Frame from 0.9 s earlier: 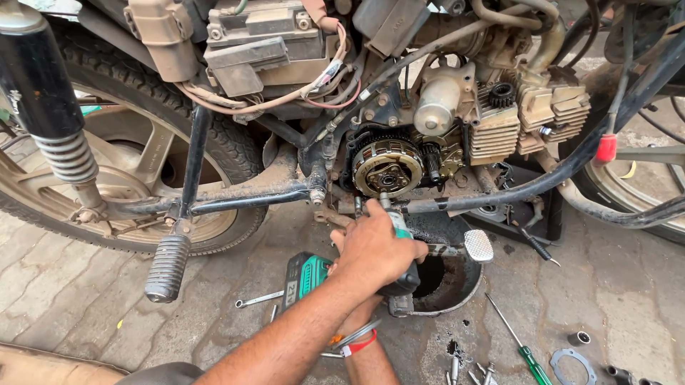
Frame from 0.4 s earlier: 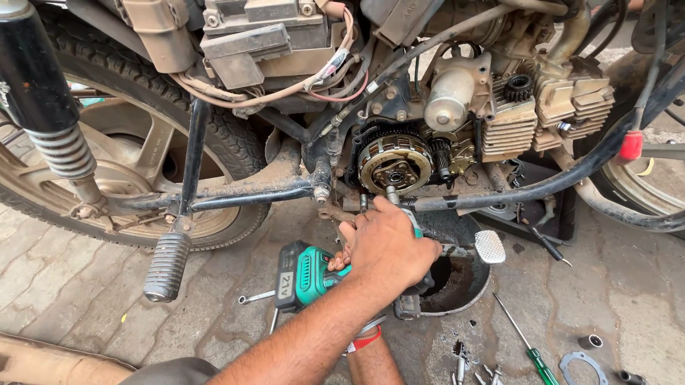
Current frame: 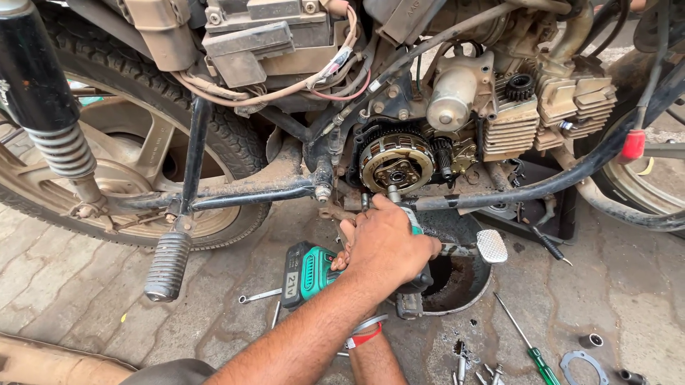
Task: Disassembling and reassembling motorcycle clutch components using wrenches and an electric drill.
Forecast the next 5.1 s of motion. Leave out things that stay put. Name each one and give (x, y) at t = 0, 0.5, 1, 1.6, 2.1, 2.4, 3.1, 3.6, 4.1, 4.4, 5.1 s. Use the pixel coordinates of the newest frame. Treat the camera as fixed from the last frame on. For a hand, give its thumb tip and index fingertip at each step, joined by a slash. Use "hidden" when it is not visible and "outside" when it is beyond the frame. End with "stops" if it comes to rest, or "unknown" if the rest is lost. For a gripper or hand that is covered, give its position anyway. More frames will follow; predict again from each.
teal and black cordless impact drill: (371, 259) (374, 263) (387, 257) (382, 250) (382, 252) (371, 254) (372, 251) (375, 249) (371, 250) (373, 252) (375, 258)
left hand: (433, 248)/(385, 218) (436, 253)/(386, 211) (459, 249)/(403, 203) (456, 248)/(400, 203) (451, 248)/(399, 205) (430, 240)/(375, 200) (421, 232)/(372, 199) (419, 232)/(383, 208) (418, 237)/(370, 198) stops
right hand: (369, 258)/(347, 250) (376, 253)/(353, 243) (398, 251)/(364, 234) (387, 248)/(363, 240) (393, 249)/(360, 239) (346, 259)/(340, 251) (355, 248)/(354, 241) (353, 248)/(355, 243) (340, 248)/(347, 243) (351, 243)/(345, 234) (344, 244)/(363, 235)

